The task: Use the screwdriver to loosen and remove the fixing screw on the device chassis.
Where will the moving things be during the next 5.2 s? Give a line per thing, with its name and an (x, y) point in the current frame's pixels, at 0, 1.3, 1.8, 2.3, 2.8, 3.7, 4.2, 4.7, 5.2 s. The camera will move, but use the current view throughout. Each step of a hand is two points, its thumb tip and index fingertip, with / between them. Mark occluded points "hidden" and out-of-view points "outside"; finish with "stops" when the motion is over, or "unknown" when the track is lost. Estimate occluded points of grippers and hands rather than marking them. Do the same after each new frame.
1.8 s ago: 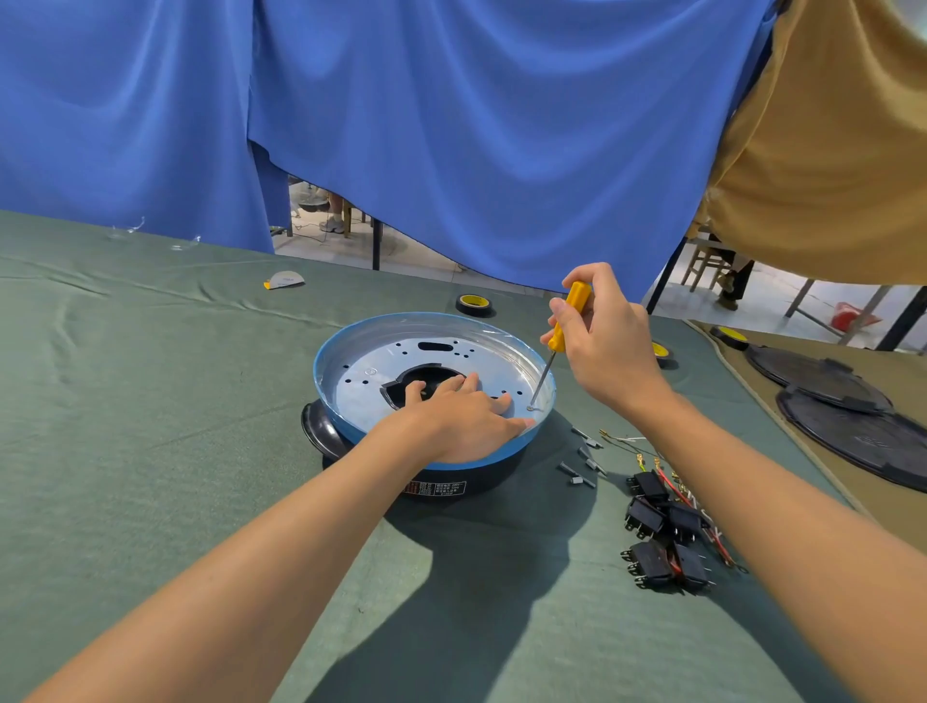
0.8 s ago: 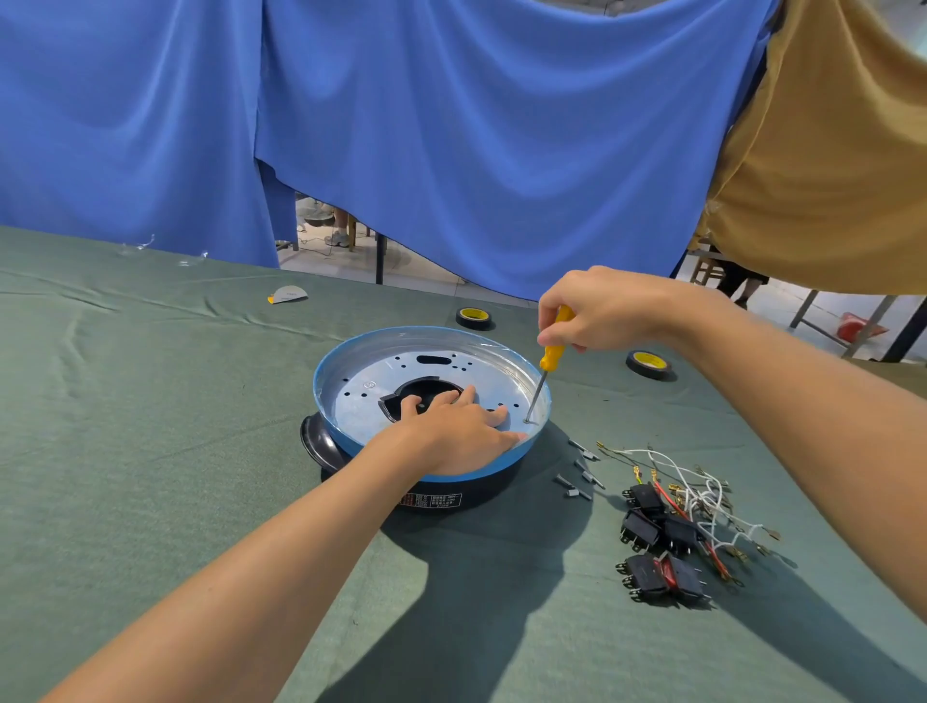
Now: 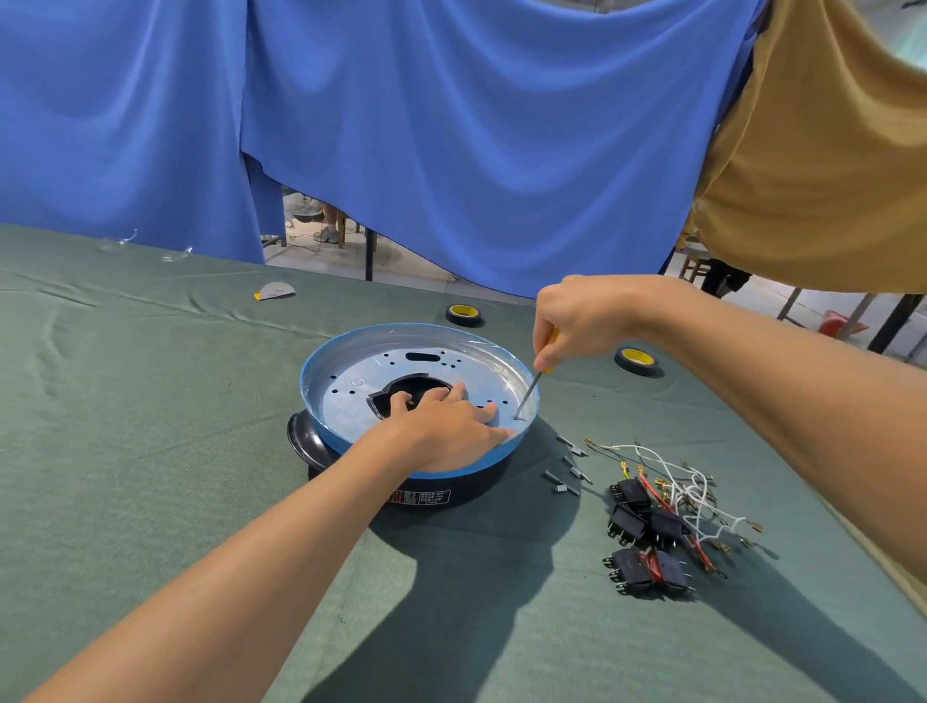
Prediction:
right hand: (529, 363)/(542, 364) (517, 326)/(564, 351) (490, 332)/(546, 340) (520, 356)/(525, 343) (527, 353)/(552, 355) (493, 335)/(542, 344) (515, 341)/(524, 340) (526, 327)/(565, 350) (499, 319)/(553, 342)

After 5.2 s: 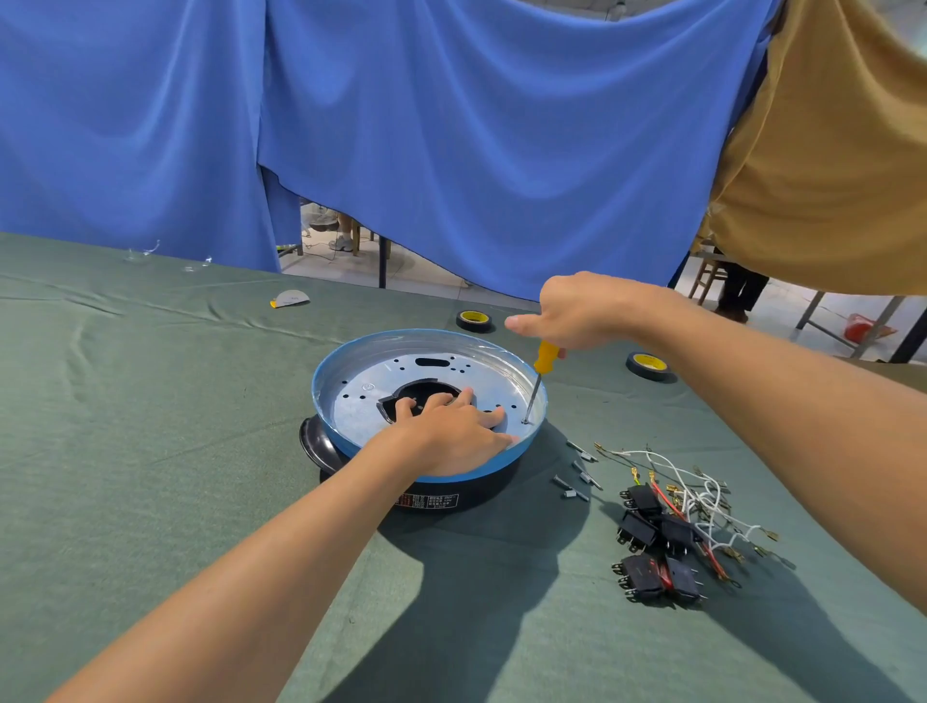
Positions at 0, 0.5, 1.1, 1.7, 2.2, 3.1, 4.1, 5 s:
yellow-handled screwdriver: (545, 361) (547, 362) (542, 360) (540, 359) (541, 360) (543, 360) (544, 358) (566, 397)
left hand: (502, 429)/(502, 419) (502, 430)/(500, 424) (499, 430)/(500, 418) (500, 430)/(502, 414) (499, 431)/(501, 418) (501, 430)/(503, 414) (517, 420)/(503, 390) (524, 407)/(529, 412)
right hand: (506, 325)/(559, 348) (507, 331)/(561, 350) (525, 331)/(550, 342) (523, 341)/(529, 343) (519, 340)/(535, 343) (514, 322)/(558, 336) (530, 336)/(535, 332) (577, 386)/(582, 400)

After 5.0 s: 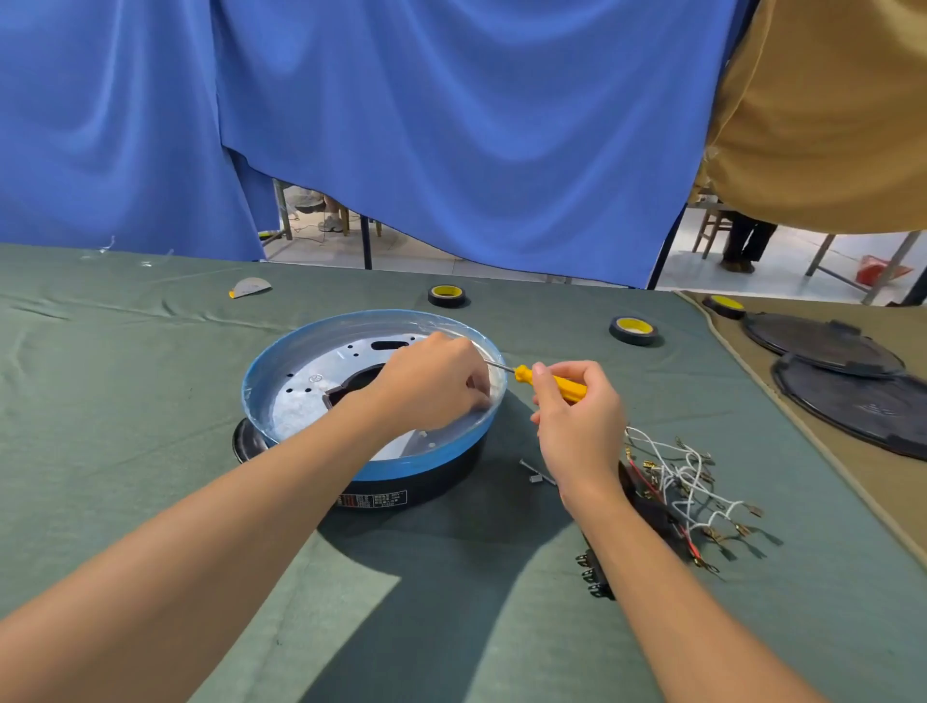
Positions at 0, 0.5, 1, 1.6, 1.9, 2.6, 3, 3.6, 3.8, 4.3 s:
yellow-handled screwdriver: (527, 375) (562, 368) (625, 370) (639, 361) (645, 358) (565, 308) (506, 320) (488, 347) (482, 351) (479, 352)
long silver screw: hidden hidden (553, 428) (543, 396) (554, 394) stops
left hand: (485, 388)/(492, 393) (501, 327)/(499, 334) (551, 386)/(543, 389) (533, 365)/(524, 343) (535, 366)/(531, 346) (501, 434)/(432, 385) (468, 445)/(442, 424) (458, 444)/(440, 419) (458, 449)/(436, 422) (454, 471)/(424, 434)
right hand: (539, 362)/(544, 377) (574, 358)/(564, 362) (633, 354)/(625, 366) (641, 349)/(632, 359) (647, 349)/(640, 358) (565, 270)/(572, 302) (502, 285)/(513, 299) (479, 315)/(496, 325) (466, 323)/(490, 330) (461, 320)/(486, 330)

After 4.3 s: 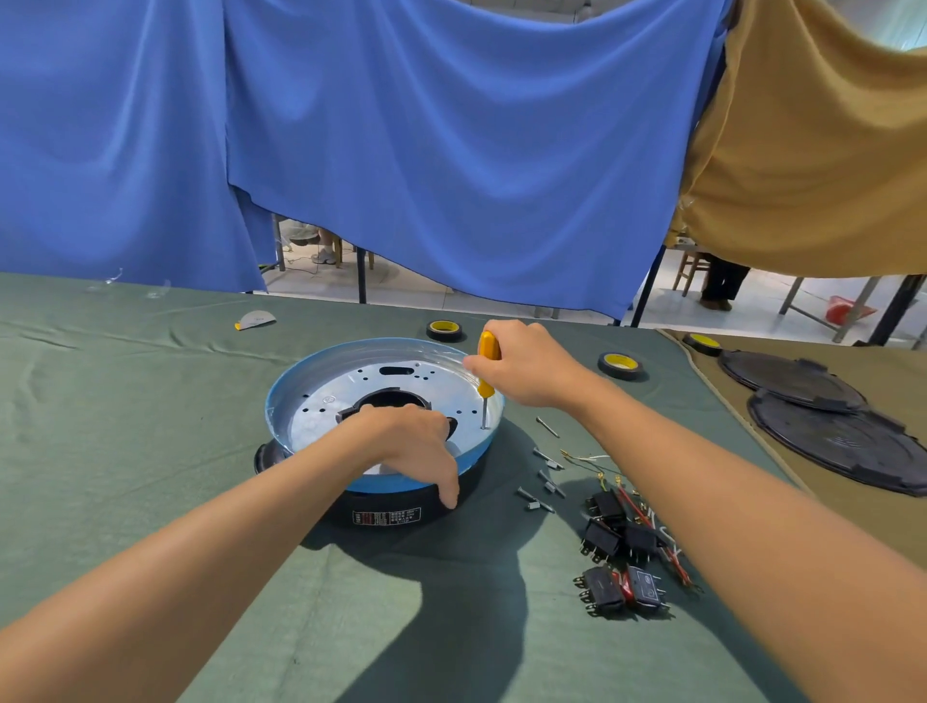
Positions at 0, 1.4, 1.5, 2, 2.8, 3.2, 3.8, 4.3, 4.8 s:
yellow-handled screwdriver: (485, 386) (474, 424) (472, 422) (534, 387) (533, 432) (480, 469) (476, 493) stops
round blue metal chassis plate: (384, 410) (358, 393) (358, 392) (361, 389) (348, 371) (352, 352) (456, 364) (614, 401) (621, 438)
left hand: (458, 497)/(430, 462) (425, 461)/(409, 436) (426, 459)/(409, 435) (427, 460)/(408, 435) (433, 430)/(408, 386) (422, 425)/(417, 355) (516, 457)/(510, 366) (496, 450)/(472, 392) (467, 471)/(462, 409)
right hand: (465, 355)/(488, 364) (460, 453)/(480, 435) (463, 449)/(478, 428) (542, 419)/(537, 417) (532, 415)/(531, 414) (479, 428)/(487, 440) (569, 393)/(555, 409) (696, 457)/(682, 444) (701, 475)/(701, 469)

